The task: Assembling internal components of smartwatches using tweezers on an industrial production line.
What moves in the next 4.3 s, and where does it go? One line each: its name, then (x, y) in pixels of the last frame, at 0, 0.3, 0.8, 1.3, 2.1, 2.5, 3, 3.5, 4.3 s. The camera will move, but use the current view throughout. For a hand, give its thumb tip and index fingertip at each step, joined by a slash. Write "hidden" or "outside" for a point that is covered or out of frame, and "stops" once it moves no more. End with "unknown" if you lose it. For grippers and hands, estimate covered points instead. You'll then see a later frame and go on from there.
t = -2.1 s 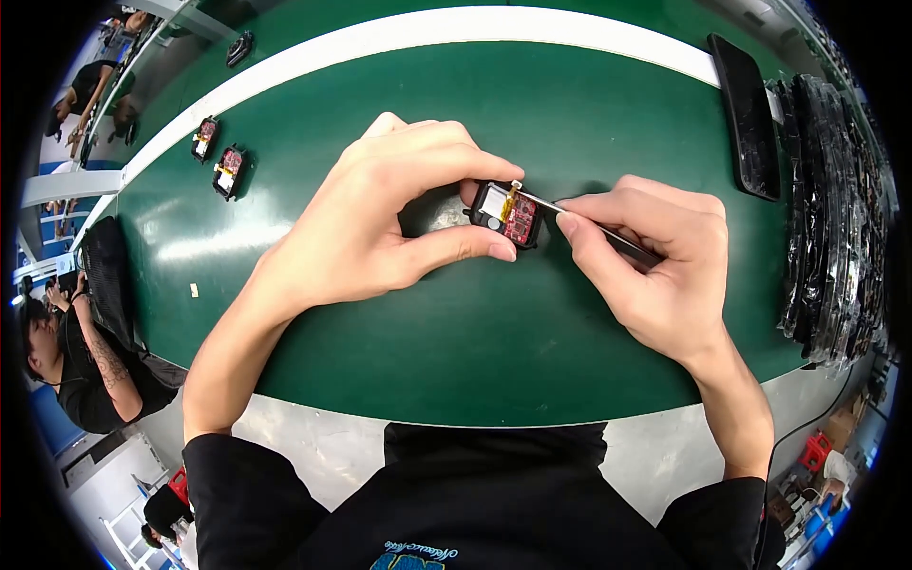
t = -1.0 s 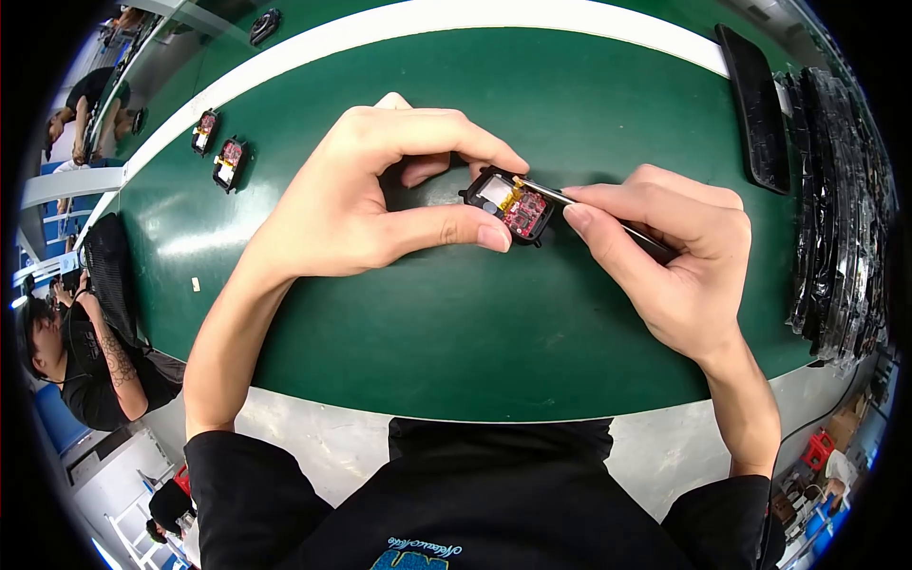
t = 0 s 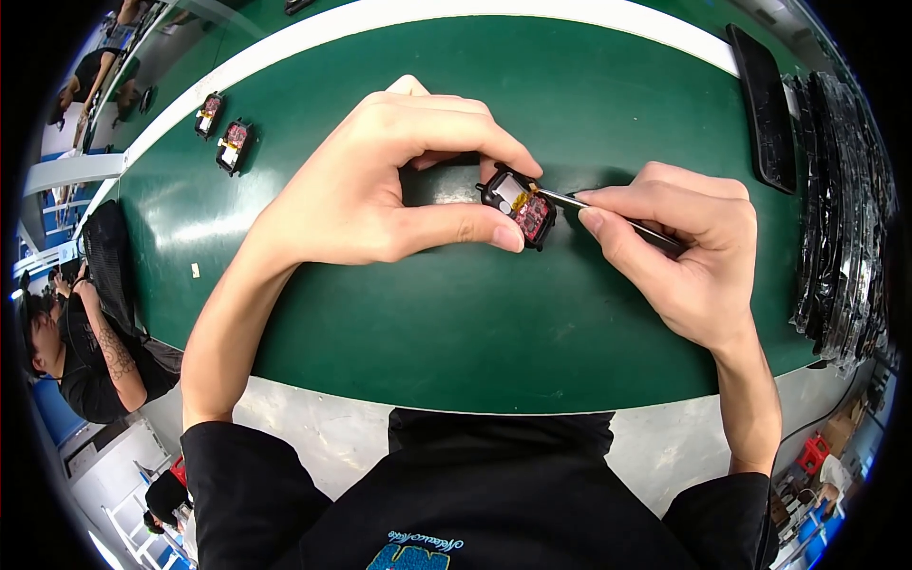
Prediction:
metal tweezers: (607, 217) (608, 219) (608, 218) (606, 224) (573, 221) (846, 268) (887, 273) (665, 208) (620, 193)
open black smartwatch case: (519, 205) (519, 206) (519, 207) (517, 206) (537, 206) (836, 226) (883, 261) hidden hidden
open black smartwatch case: (298, 3) (298, 3) (298, 3) (298, 3) (298, 3) outside outside (557, 147) (534, 175)
left hand: (490, 253)/(520, 175) (497, 257)/(526, 182) (495, 255)/(525, 185) (495, 254)/(526, 185) (468, 245)/(531, 156) (400, 22)/outside outside (504, 133)/(513, 95) (503, 227)/(530, 145)
right hand: (597, 215)/(591, 201) (596, 215)/(590, 202) (595, 218)/(582, 196) (594, 221)/(585, 202) (544, 247)/(560, 181) (814, 255)/(860, 215) (876, 238)/(885, 232) (642, 215)/(654, 190) (605, 195)/(597, 176)

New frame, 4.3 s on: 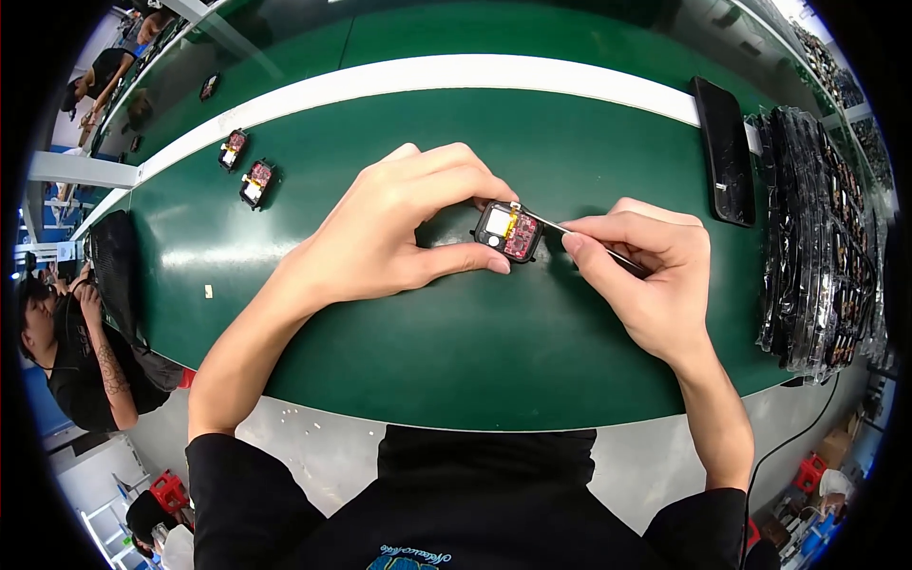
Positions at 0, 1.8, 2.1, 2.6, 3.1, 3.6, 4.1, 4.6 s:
metal tweezers: (584, 239) (571, 248) (570, 250) (567, 253) (565, 254) (576, 216) (572, 251) (824, 313)
open black smartwatch case: (507, 231) (497, 239) (498, 242) (497, 243) (497, 243) (495, 239) (534, 255) (831, 303)
open black smartwatch case: (209, 87) (209, 87) (209, 87) (209, 87) (209, 87) (209, 87) (209, 87) (287, 48)
left hand: (487, 270)/(509, 201) (471, 278)/(502, 211) (473, 277)/(503, 214) (476, 280)/(504, 216) (473, 279)/(502, 217) (479, 279)/(506, 214) (466, 273)/(520, 194) (302, 66)/(301, 25)
right hand: (572, 242)/(565, 226) (558, 248)/(549, 231) (556, 248)/(547, 232) (553, 250)/(545, 234) (556, 253)/(545, 237) (561, 227)/(560, 202) (530, 275)/(545, 224) (785, 309)/(826, 272)

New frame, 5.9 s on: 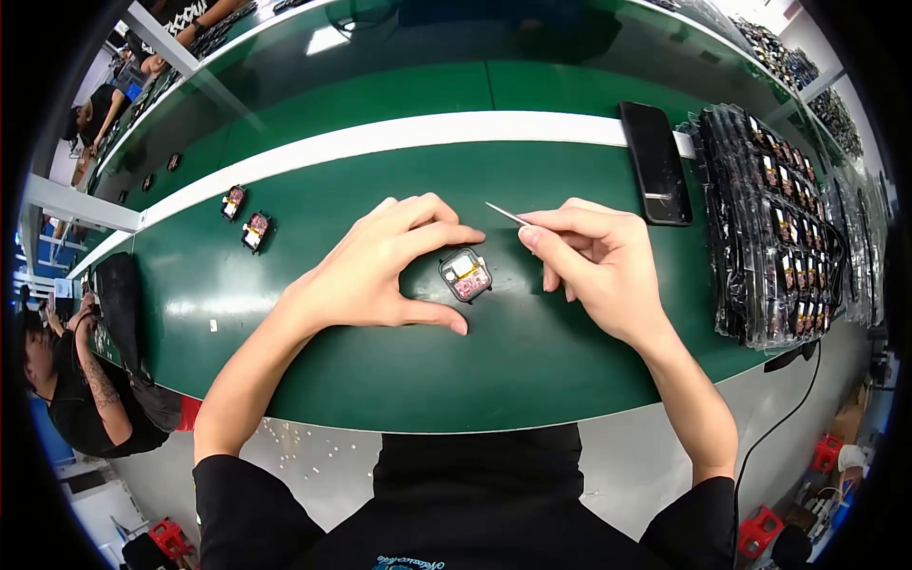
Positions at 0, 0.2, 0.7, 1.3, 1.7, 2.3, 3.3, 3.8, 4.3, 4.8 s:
metal tweezers: (534, 227) (536, 235) (521, 273) (522, 269) (509, 263) (518, 270) stops
open black smartwatch case: (465, 275) (452, 279) (453, 267) (456, 261) (455, 260) (448, 266) stops
left hand: (457, 313)/(477, 238) (448, 320)/(465, 254) (457, 308)/(460, 246) (459, 301)/(462, 237) (459, 299)/(460, 238) (442, 308)/(460, 242) stops
right hand: (526, 239)/(515, 224) (531, 245)/(521, 231) (515, 274)/(509, 265) (515, 270)/(504, 250) (509, 266)/(498, 245) (510, 272)/(500, 258) stops

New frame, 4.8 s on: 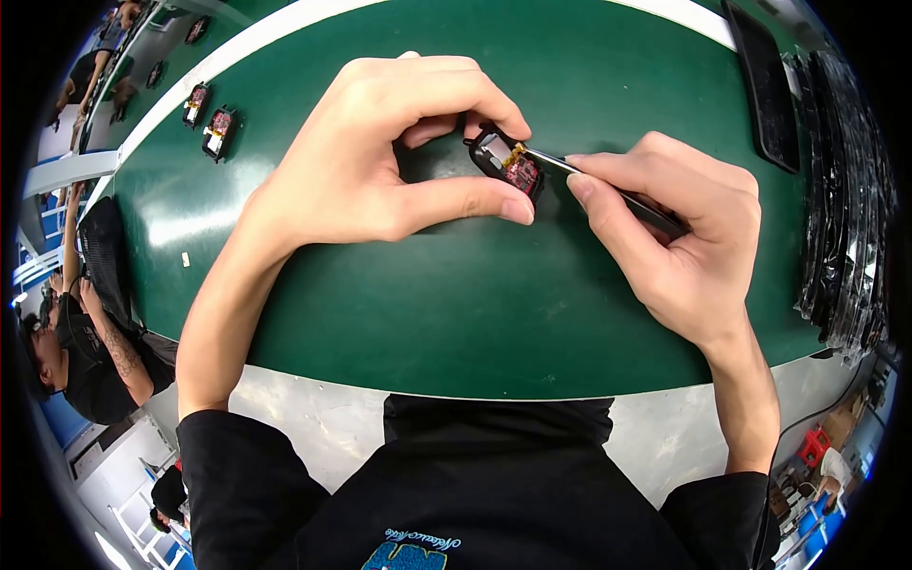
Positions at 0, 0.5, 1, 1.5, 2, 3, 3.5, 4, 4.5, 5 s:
metal tweezers: (601, 187) (599, 188) (599, 189) (602, 201) (592, 211) (594, 200) (588, 196) (597, 203) (586, 196) (617, 149)
open black smartwatch case: (506, 162) (505, 165) (503, 168) (504, 174) (500, 187) (508, 184) stops
left hand: (487, 214)/(513, 134) (488, 217)/(512, 142) (493, 218)/(515, 148) (493, 228)/(522, 139) (495, 249)/(509, 150) (497, 241)/(510, 145) (497, 238)/(515, 145) (501, 241)/(521, 153) (500, 239)/(520, 151) (503, 235)/(533, 153)
right hand: (588, 182)/(576, 161) (585, 187)/(575, 168) (584, 187)/(574, 165) (596, 201)/(589, 170) (598, 214)/(598, 185) (605, 203)/(593, 175) (599, 202)/(583, 178) (596, 201)/(582, 176) (591, 203)/(578, 179) (614, 168)/(614, 136)

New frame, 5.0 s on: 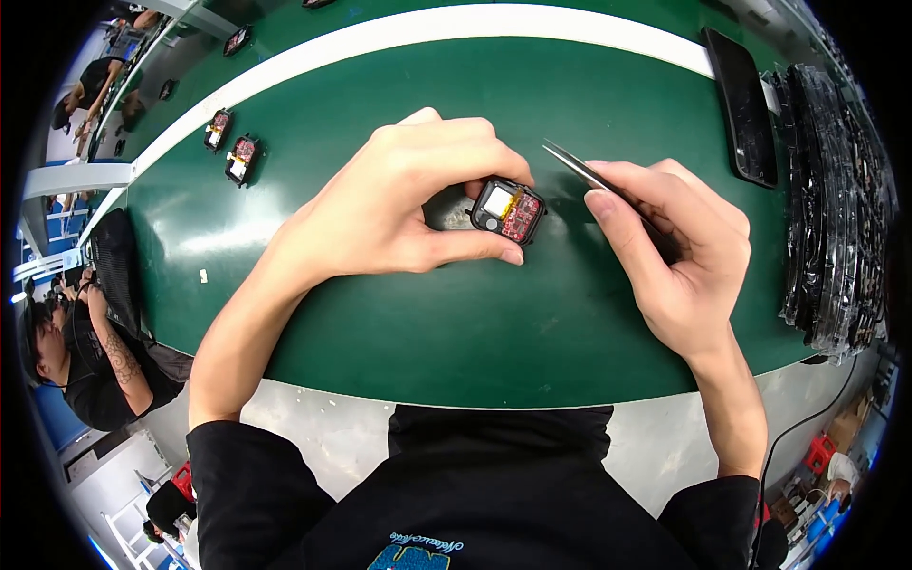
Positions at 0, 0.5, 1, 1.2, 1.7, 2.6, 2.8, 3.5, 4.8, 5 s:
metal tweezers: (600, 181) (567, 213) (569, 222) (575, 224) (570, 220) (571, 223) (572, 232) (615, 192) (609, 194) (608, 197)
open black smartwatch case: (507, 209) (519, 213) (528, 222) (529, 222) (520, 228) (533, 232) (536, 246) (525, 221) (533, 238) (533, 237)
open black smartwatch case: (254, 36) (254, 36) (254, 36) (254, 36) outside (341, 85) stops
open black smartwatch case: (237, 41) (237, 41) (237, 41) (237, 41) (237, 41) (297, 7) (281, 82) (259, 101) stops
left hand: (502, 259)/(527, 187) (481, 249)/(523, 185) (488, 254)/(523, 193) (476, 205)/(511, 143) outside (322, 23)/(322, 5) (316, 87)/(322, 59) (516, 253)/(525, 183) (522, 272)/(547, 207) (522, 272)/(549, 206)
right hand: (598, 197)/(597, 170) (527, 249)/(545, 189) (530, 250)/(545, 190) (535, 249)/(551, 196) (528, 259)/(545, 202) (534, 265)/(551, 213) (536, 272)/(554, 221) (581, 194)/(583, 187) (582, 198)/(580, 198) (580, 199)/(577, 196)

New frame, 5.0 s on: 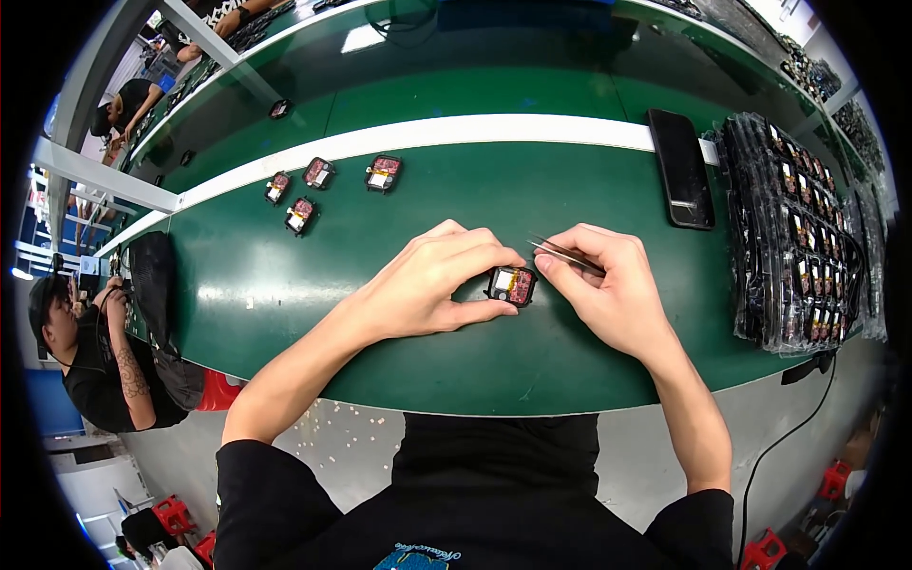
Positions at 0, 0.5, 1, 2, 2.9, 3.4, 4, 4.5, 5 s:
metal tweezers: (566, 255) (552, 277) (546, 282) (822, 336) (689, 481) hidden hidden (880, 333) (781, 325)
open black smartwatch case: (512, 285) (511, 281) (516, 292) (814, 323) (797, 326) (797, 326) (797, 326) (797, 326) hidden
open black smartwatch case: (281, 108) (281, 108) (281, 108) (317, 90) (522, 253) stops
left hand: (506, 315)/(523, 263) (504, 319)/(509, 254) (503, 328)/(510, 259) (323, 96)/(314, 81) (453, 261)/(483, 222) (453, 256)/(474, 220) (463, 262)/(480, 225) (468, 269)/(485, 230) (477, 268)/(493, 229)
right hand: (545, 257)/(544, 257) (530, 297)/(528, 262) (521, 316)/(528, 269) (793, 327)/(817, 315) (673, 486)/(677, 488) unknown

